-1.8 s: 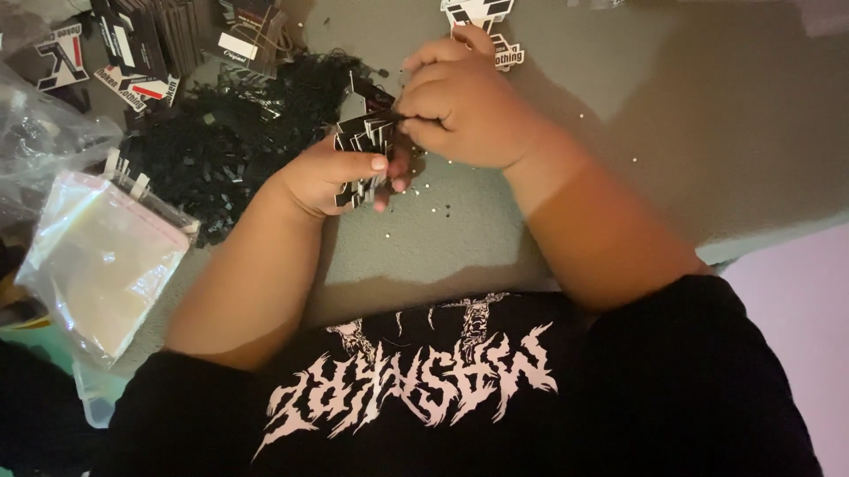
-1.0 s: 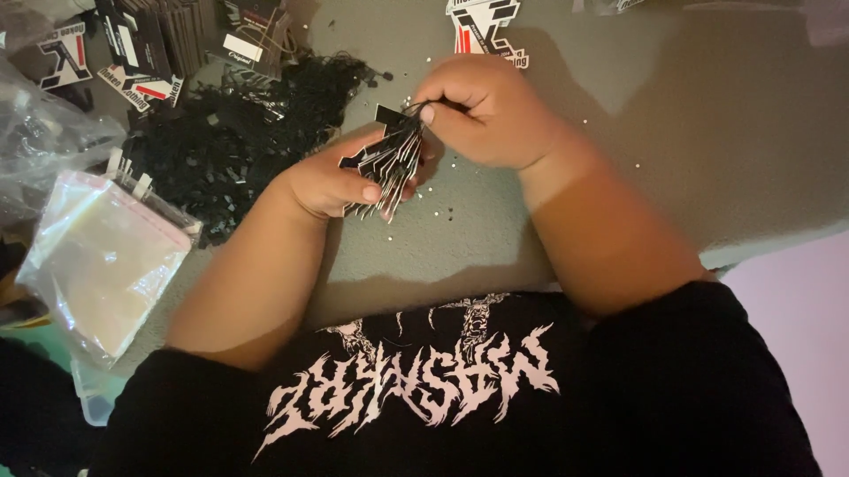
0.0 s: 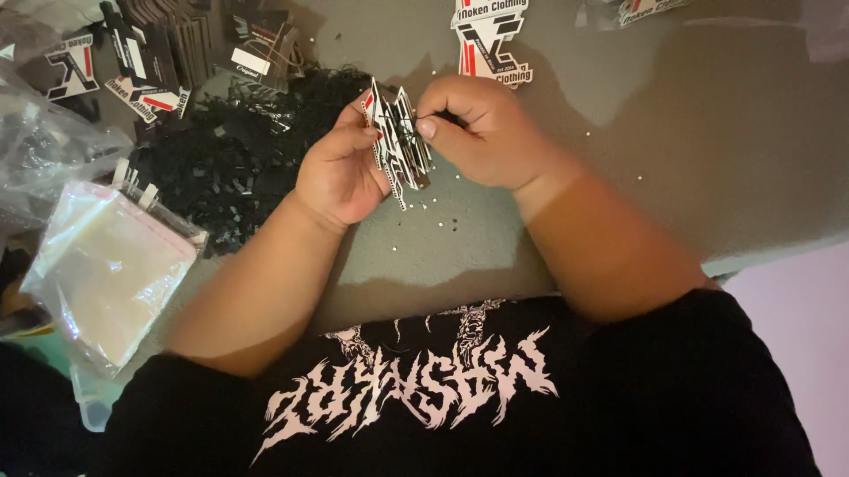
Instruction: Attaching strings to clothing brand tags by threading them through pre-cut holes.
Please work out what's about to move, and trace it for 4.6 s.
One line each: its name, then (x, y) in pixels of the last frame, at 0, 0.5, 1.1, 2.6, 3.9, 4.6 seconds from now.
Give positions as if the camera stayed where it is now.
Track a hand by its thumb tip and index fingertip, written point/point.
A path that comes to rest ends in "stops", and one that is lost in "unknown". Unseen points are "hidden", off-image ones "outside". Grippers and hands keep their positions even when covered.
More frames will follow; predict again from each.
bundle of strung clothing tags: (399, 136) (406, 139) (396, 142) (377, 135) (387, 153) (393, 155)
left hand: (379, 135)/(385, 98) (371, 117)/(384, 99) (384, 125)/(385, 105) (371, 137)/(356, 91) (308, 95)/(360, 127) (352, 121)/(368, 115)
right hand: (423, 119)/(426, 128) (435, 94)/(433, 101) (420, 113)/(425, 125) (457, 91)/(463, 84) (405, 184)/(379, 121) (411, 184)/(388, 117)

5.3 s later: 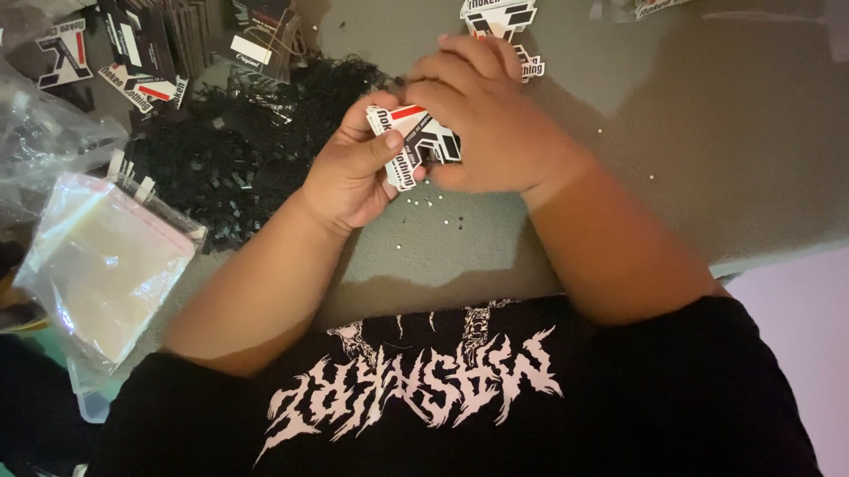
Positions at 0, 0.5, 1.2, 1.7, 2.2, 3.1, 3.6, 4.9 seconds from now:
bundle of strung clothing tags: (411, 142) (416, 138) (410, 147) (396, 140) (390, 138) (378, 126) (380, 127) (397, 141)
left hand: (400, 139)/(394, 106) (398, 138)/(396, 92) (417, 149)/(400, 116) (394, 146)/(372, 115) (398, 149)/(366, 115) (373, 130)/(344, 106) (368, 124)/(345, 107) (383, 126)/(378, 107)
right hand: (436, 170)/(406, 104) (430, 169)/(409, 97) (434, 181)/(415, 115) (429, 188)/(394, 93) (440, 175)/(443, 162) (455, 129)/(470, 132) (455, 107)/(465, 115) (403, 167)/(396, 86)

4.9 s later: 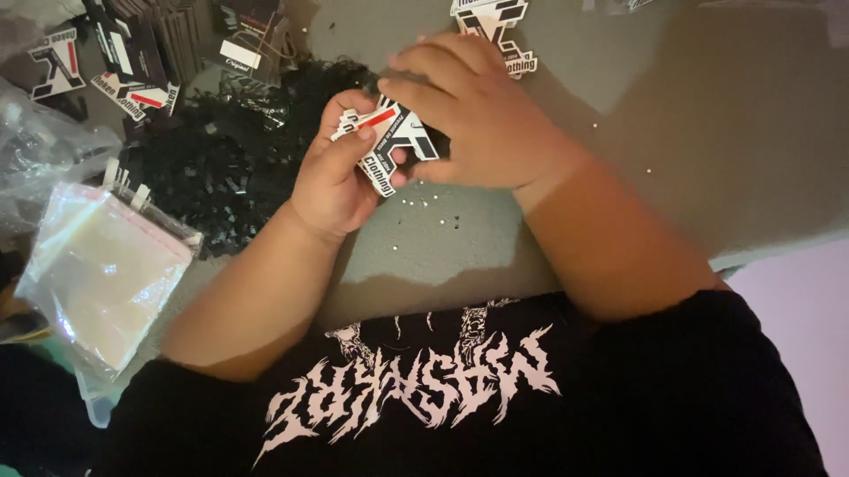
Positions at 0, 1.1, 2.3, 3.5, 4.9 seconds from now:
bundle of strung clothing tags: (387, 143) (396, 136) (377, 153) (359, 134) (354, 133)
left hand: (372, 129)/(368, 110) (360, 135)/(368, 100) (369, 152)/(340, 136) (342, 131)/(309, 123) (326, 138)/(307, 120)
right hand: (394, 170)/(384, 88) (414, 164)/(392, 69) (416, 210)/(398, 143) (448, 91)/(447, 89) (401, 137)/(411, 136)

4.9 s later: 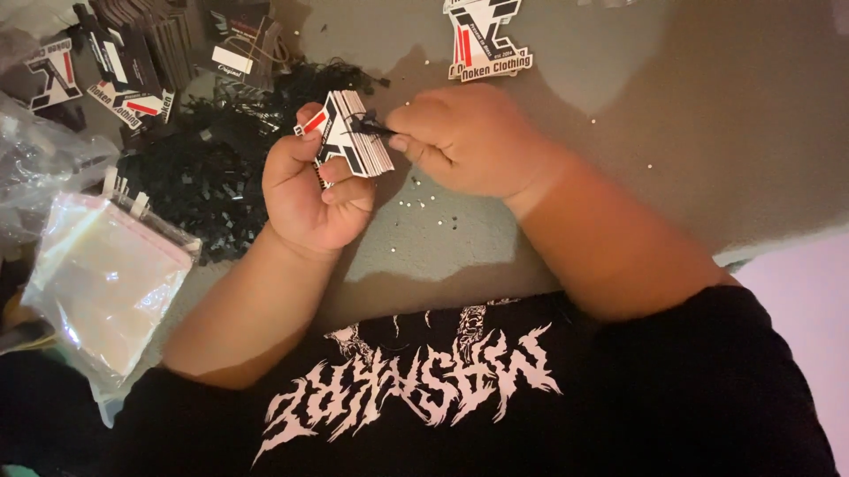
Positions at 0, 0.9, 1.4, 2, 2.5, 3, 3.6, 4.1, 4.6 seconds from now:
bundle of strung clothing tags: (348, 135) (394, 153) (370, 149) (326, 114) (363, 120) (390, 136) (412, 131) hidden hidden
left hand: (320, 141)/(299, 124) (394, 176)/(385, 117) (379, 172)/(394, 154) (343, 124)/(329, 93) (383, 148)/(347, 93) (401, 173)/(374, 111) (418, 172)/(393, 101) (429, 172)/(416, 127) (423, 167)/(420, 139)
right hand: (395, 139)/(406, 138) (414, 142)/(431, 148) (406, 116)/(400, 127) (387, 153)/(394, 157) (390, 137)/(388, 136) (401, 165)/(390, 89) (410, 140)/(400, 99) unknown

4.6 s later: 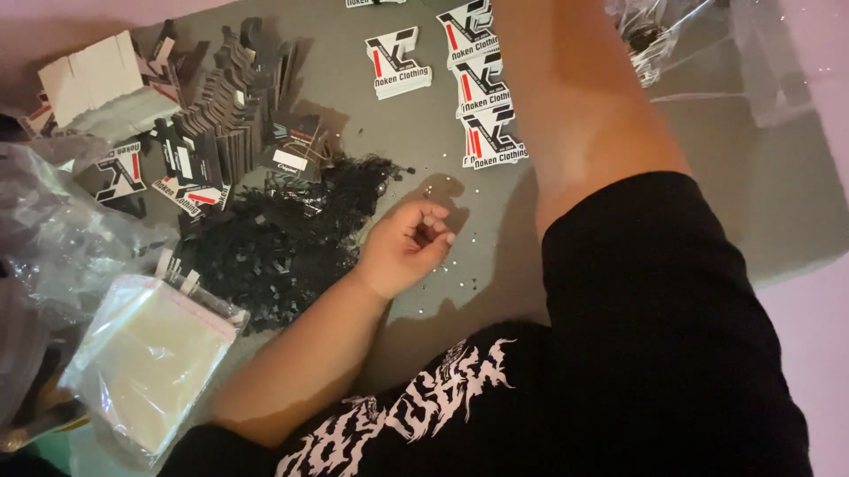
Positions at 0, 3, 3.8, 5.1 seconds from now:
stack of white clothing tags: (398, 62) (398, 62) (391, 76) (426, 240)
left hand: (446, 238)/(442, 215) (416, 225)/(423, 219) (399, 198)/(401, 195) (413, 228)/(381, 199)

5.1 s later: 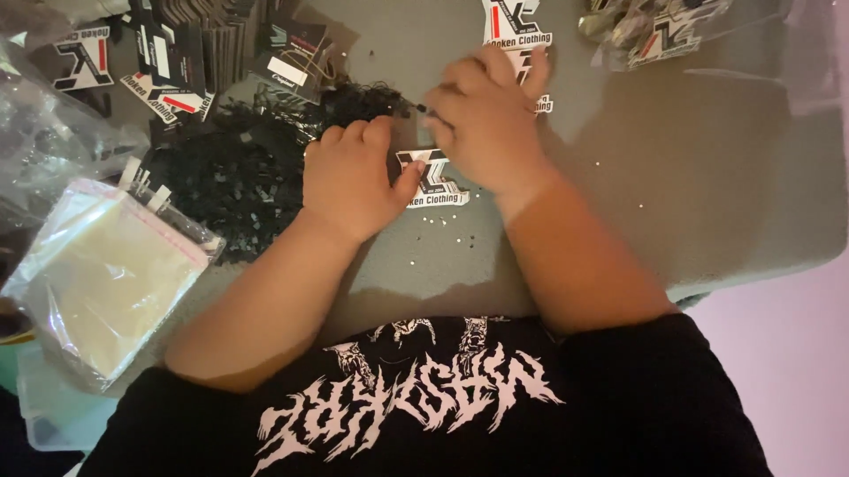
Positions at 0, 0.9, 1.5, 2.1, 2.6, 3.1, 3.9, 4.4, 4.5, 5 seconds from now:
black tag string: (422, 109) (413, 110) (456, 89) (510, 111) (433, 104) (424, 126) (447, 98) (412, 133) (413, 134) (422, 132)
single white clothing tag: hidden hidden hidden hidden (430, 173) (421, 167) (405, 147) (406, 137) (409, 136) (417, 135)
left hand: (416, 167)/(384, 129) (403, 150)/(387, 97) (385, 131)/(385, 127) (381, 131)/(360, 89) (416, 166)/(390, 156) (414, 156)/(402, 134) (370, 116)/(375, 125) (409, 146)/(397, 135) (409, 145)/(401, 132) (403, 143)/(414, 115)
right hand: (430, 121)/(431, 108) (426, 111)/(424, 115) (523, 65)/(518, 69) (542, 47)/(547, 56) (442, 108)/(438, 100) (430, 130)/(421, 120) (452, 101)/(450, 99) (424, 131)/(421, 127) (427, 130)/(425, 133) (434, 126)/(433, 133)

